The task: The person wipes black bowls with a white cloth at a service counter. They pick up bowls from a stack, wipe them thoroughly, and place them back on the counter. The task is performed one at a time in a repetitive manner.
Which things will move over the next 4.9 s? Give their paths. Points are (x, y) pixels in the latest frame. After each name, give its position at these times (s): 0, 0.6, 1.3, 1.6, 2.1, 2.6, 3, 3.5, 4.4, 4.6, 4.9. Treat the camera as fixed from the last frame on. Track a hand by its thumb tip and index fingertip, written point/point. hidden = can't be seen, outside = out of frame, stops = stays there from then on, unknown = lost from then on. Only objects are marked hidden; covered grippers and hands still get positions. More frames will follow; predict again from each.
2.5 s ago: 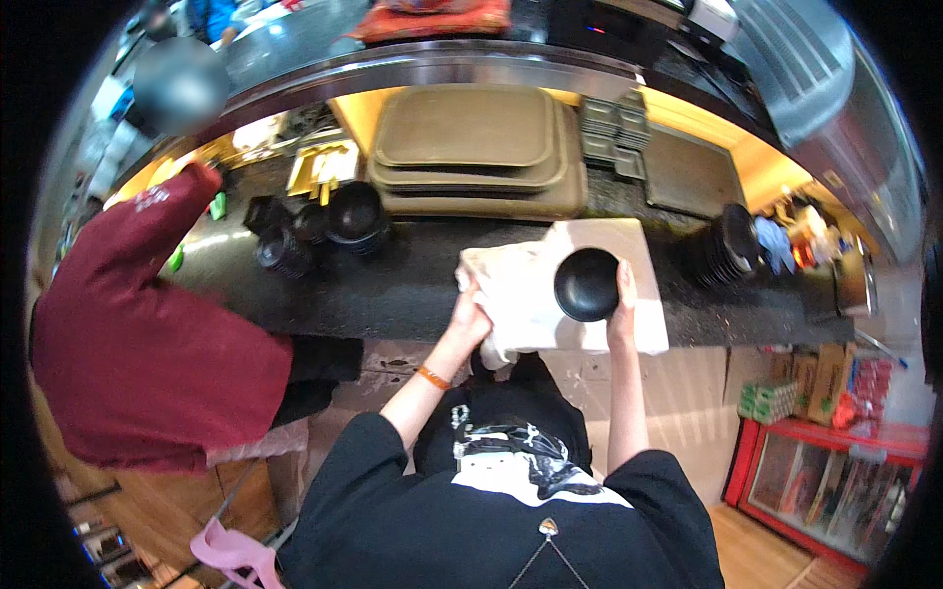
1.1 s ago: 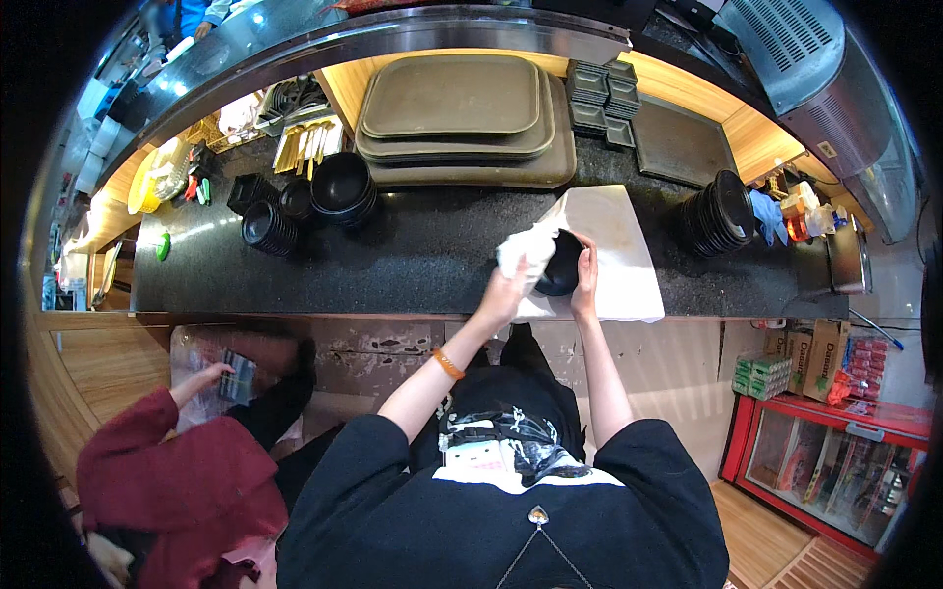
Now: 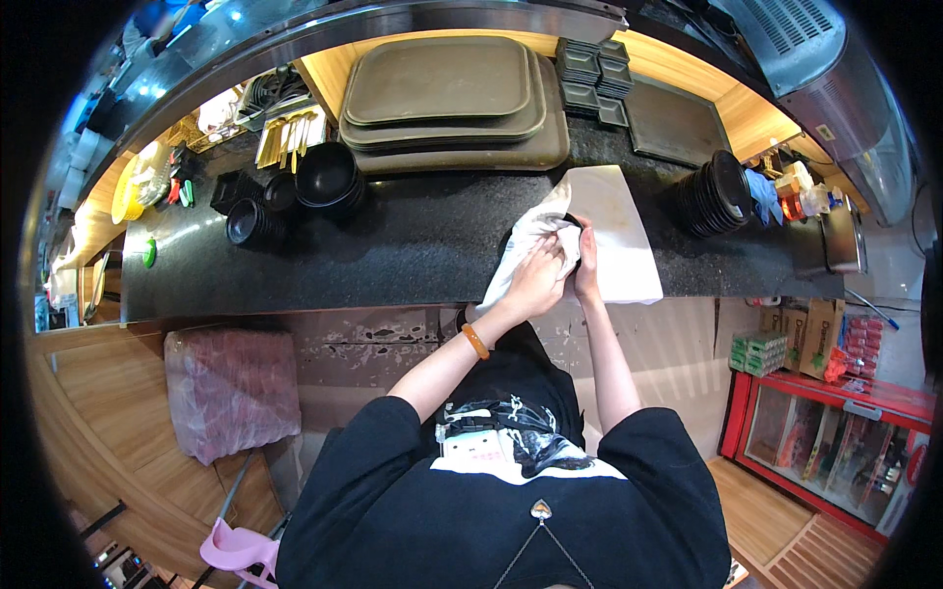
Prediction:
white wiping cloth: (533, 243) (537, 239) (538, 239) (539, 239) (458, 252) (481, 252) (447, 261) (423, 256) (429, 261) (427, 260) (415, 257)
black bowl: (564, 250) (563, 248) (564, 247) (562, 248) (541, 240) (548, 228) (554, 219) (643, 183) stops
black bowl: (326, 174) (326, 174) (326, 174) (326, 174) (326, 174) (326, 174) (326, 174) (326, 174) (336, 168) (338, 158) (411, 138)
left hand: (562, 271)/(568, 245) (571, 266)/(571, 245) (569, 268)/(566, 255) (565, 273)/(557, 270) (402, 227)/(430, 214) (526, 256)/(515, 270) (407, 238)/(431, 232) (391, 247)/(418, 234) (394, 245)/(420, 226) (394, 245)/(419, 228) (388, 250)/(410, 232)
right hand: (592, 228)/(566, 218) (591, 225)/(568, 217) (589, 224)/(565, 218) (586, 224)/(567, 215) (583, 226)/(560, 215) (533, 230)/(519, 223) (589, 219)/(567, 214) (668, 192)/(658, 193) (353, 159)/(357, 144) (364, 144)/(365, 136) (438, 126)/(432, 127)

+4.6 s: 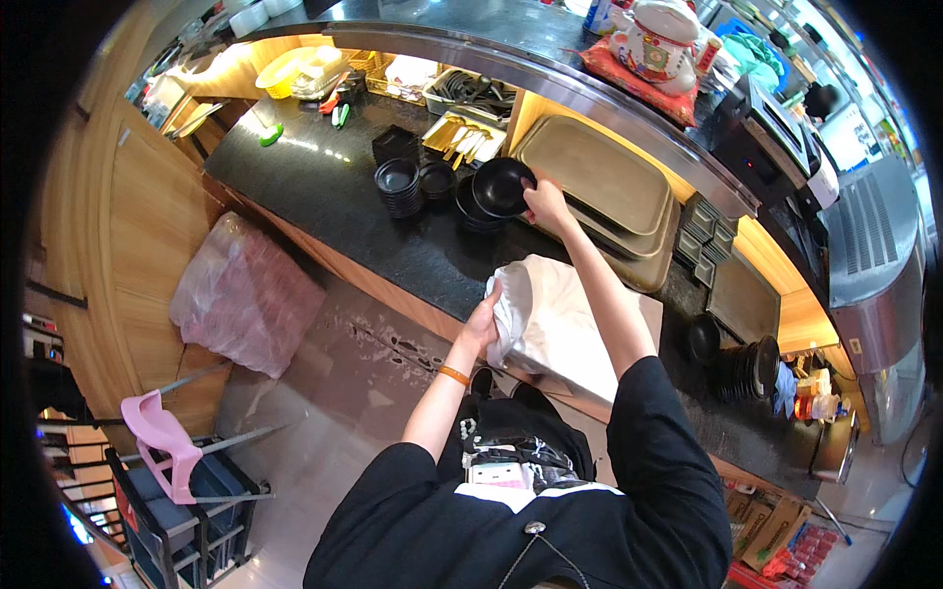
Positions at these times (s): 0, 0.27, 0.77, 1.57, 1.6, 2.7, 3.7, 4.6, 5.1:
white wiping cloth: (514, 309) (507, 301) (562, 327) (573, 312) (573, 313) (573, 315) (574, 314) (578, 329) (558, 323)
black bowl: (502, 187) (572, 212) (584, 260) (596, 331) (597, 331) (599, 332) (601, 332) (603, 329) (596, 338)
left hand: (497, 281)/(522, 281) (490, 282)/(514, 280) (597, 339)/(592, 334) (588, 348)/(592, 325) (586, 347)/(590, 324) (578, 347)/(590, 319) (576, 343)/(596, 319) (590, 358)/(577, 360) (584, 345)/(579, 329)
right hand: (523, 189)/(524, 183) (590, 214)/(581, 211) (613, 324)/(602, 314) (615, 327)/(598, 329) (616, 327)/(598, 332) (618, 324)/(607, 319) (620, 325)/(599, 324) (619, 327)/(601, 329) (608, 333)/(601, 323)

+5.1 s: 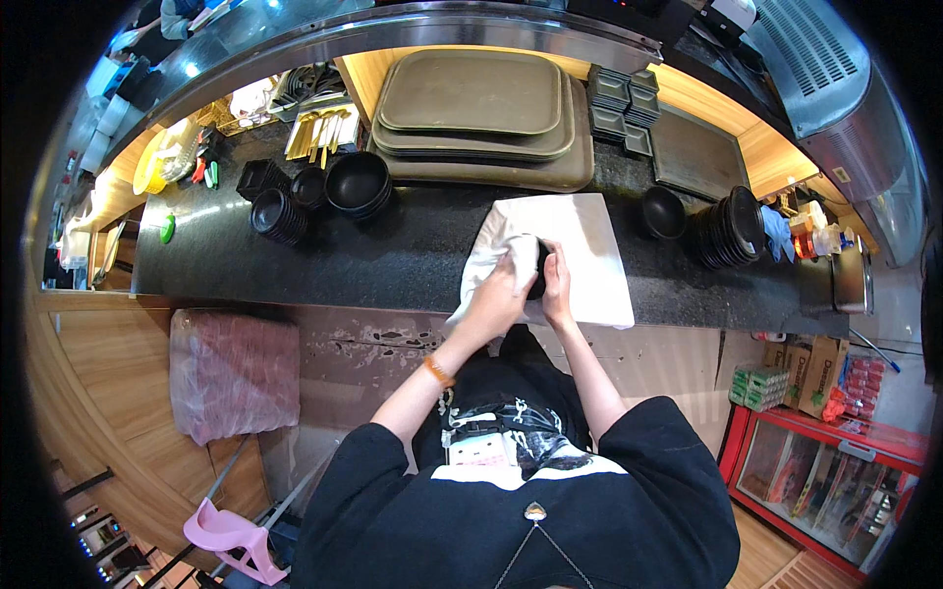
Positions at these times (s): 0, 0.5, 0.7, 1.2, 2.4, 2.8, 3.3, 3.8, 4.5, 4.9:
white wiping cloth: (494, 265) (498, 276) (471, 287) (489, 265) (492, 264) (493, 263) (462, 270) (454, 267) (458, 268) (465, 273)
black bowl: (536, 267) (533, 260) (529, 264) (534, 259) (533, 256) (534, 255) (539, 254) (673, 202) (664, 209) (664, 209)
left hand: (530, 277)/(520, 260) (521, 295)/(519, 295) (440, 271)/(460, 266) (530, 290)/(524, 258) (528, 289)/(522, 262) (532, 272)/(528, 249) (416, 249)/(443, 237) (412, 250)/(441, 238) (422, 247)/(454, 234) (421, 245)/(448, 234)
right hand: (550, 254)/(541, 244) (548, 257)/(541, 246) (551, 255)/(546, 245) (548, 259)/(547, 245) (545, 258)/(545, 244) (545, 256)/(543, 243) (576, 251)/(562, 244) (694, 210)/(698, 213) (536, 168)/(547, 172) (385, 181)/(392, 153)

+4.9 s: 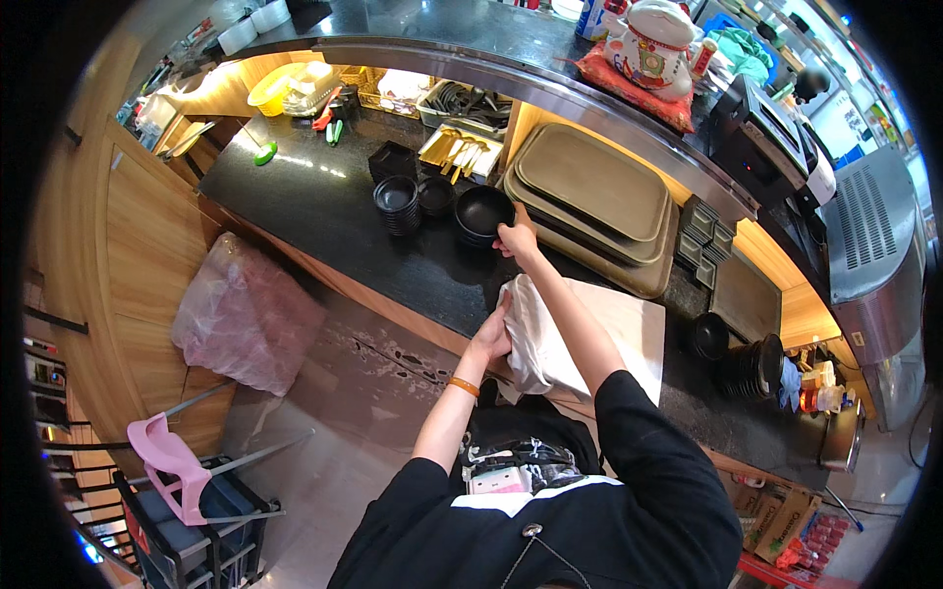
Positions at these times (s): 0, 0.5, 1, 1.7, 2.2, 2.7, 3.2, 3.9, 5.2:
white wiping cloth: (533, 331) (523, 326) (555, 320) (565, 335) (571, 340) (549, 348) (557, 318) (540, 309) (530, 330)
black bowl: (483, 212) (549, 232) (598, 338) (589, 342) (594, 343) (594, 327) (589, 332) (577, 330) (710, 337)
left hand: (507, 292)/(531, 292) (501, 294)/(526, 292) (559, 311)/(565, 330) (574, 358)/(558, 349) (576, 363)/(560, 360) (573, 333)/(572, 324) (549, 324)/(562, 309) (548, 324)/(553, 311) (518, 302)/(536, 308)
right hand: (499, 224)/(512, 202) (562, 250)/(576, 220) (616, 351)/(620, 340) (605, 340)/(598, 332) (596, 339)/(595, 329) (600, 341)/(618, 327) (587, 351)/(603, 322) (569, 341)/(567, 339) (707, 354)/(721, 358)

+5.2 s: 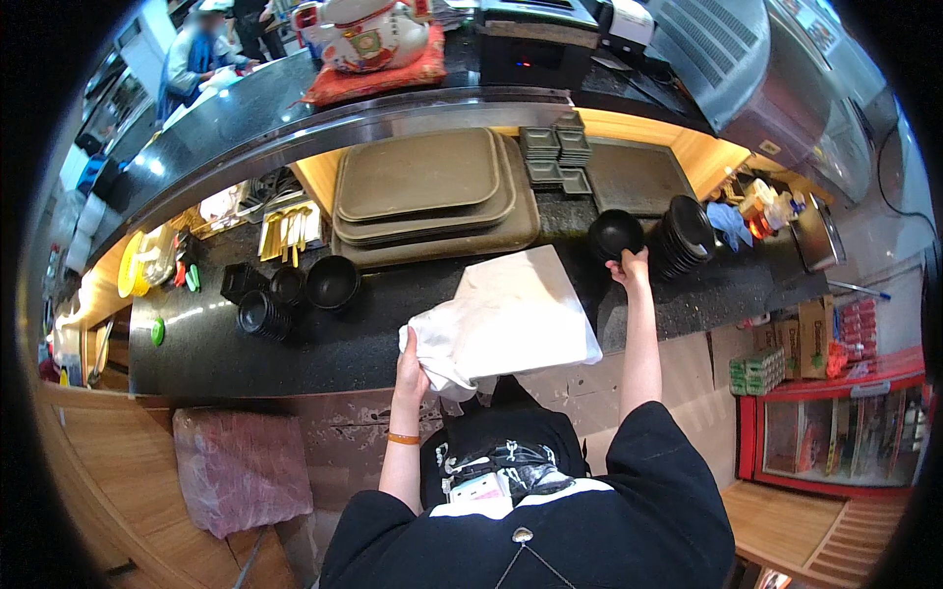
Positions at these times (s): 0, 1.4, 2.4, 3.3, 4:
white wiping cloth: (438, 345) (432, 354) (469, 336) (474, 331) (464, 332)
black bowl: (333, 281) (368, 257) (497, 322) (498, 314) (494, 325)
left hand: (410, 328)/(432, 321) (398, 334)/(409, 322) (494, 347)/(483, 340) (512, 345)/(501, 352) (495, 362)/(482, 353)
right hand: (623, 253)/(641, 246) (388, 252)/(384, 234) (509, 298)/(500, 296) (506, 294)/(495, 295) (497, 295)/(488, 299)

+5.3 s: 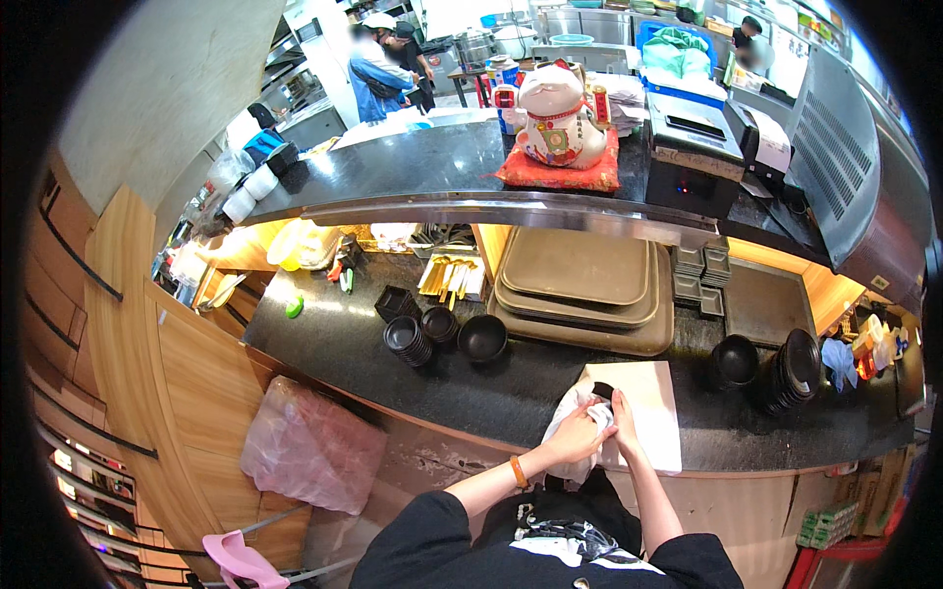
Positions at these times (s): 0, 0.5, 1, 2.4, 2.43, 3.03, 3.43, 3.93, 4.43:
white wiping cloth: (576, 420) (573, 421) (541, 413) (545, 423) (543, 422) (565, 414) (575, 413) (566, 414) (562, 418)
black bowl: (601, 402) (600, 413) (732, 363) stops
black bowl: (483, 339) (483, 339) (483, 339) (489, 335) (493, 337) (597, 401) (600, 403) (590, 411) (592, 412)
left hand: (612, 432)/(606, 411) (592, 427)/(587, 426) (528, 401)/(534, 390) (515, 397)/(529, 389) (510, 398)/(525, 389) (601, 417)/(600, 403) (602, 425)/(604, 424) (579, 440)/(577, 428) (569, 425)/(582, 409)
right hand: (618, 390)/(611, 390) (616, 398)/(614, 400) (746, 374)/(752, 367) (508, 347)/(500, 325) (515, 347)/(508, 327) (613, 391)/(609, 386) (618, 394)/(611, 389) (611, 388)/(599, 388) (604, 383)/(594, 386)

